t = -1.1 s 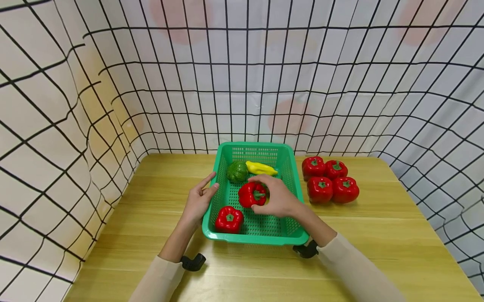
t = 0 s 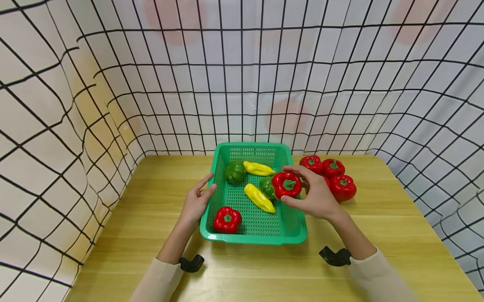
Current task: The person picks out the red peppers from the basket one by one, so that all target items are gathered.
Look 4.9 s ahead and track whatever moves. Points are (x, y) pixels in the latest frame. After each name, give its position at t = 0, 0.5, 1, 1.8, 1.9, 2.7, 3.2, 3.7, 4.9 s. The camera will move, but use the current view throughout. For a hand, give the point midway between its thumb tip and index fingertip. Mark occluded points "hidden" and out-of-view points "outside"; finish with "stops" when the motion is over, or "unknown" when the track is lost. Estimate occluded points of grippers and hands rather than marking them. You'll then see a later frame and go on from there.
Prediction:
red bell pepper: (287, 185) (317, 181) (330, 195) (327, 207) stops
right hand: (286, 182) (316, 179) (329, 192) (326, 205) (326, 206) (328, 205) (332, 196) (296, 190) (235, 212)

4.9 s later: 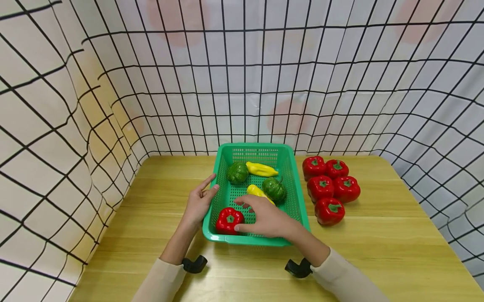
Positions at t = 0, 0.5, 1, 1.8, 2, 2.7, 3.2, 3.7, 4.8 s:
red bell pepper: (230, 221) (234, 218) (233, 216) (247, 206) (253, 204) (287, 193) (328, 186) (359, 191) (357, 209)
right hand: (238, 213) (241, 213) (237, 214) (252, 204) (258, 202) (295, 190) (335, 184) (365, 189) (365, 205)

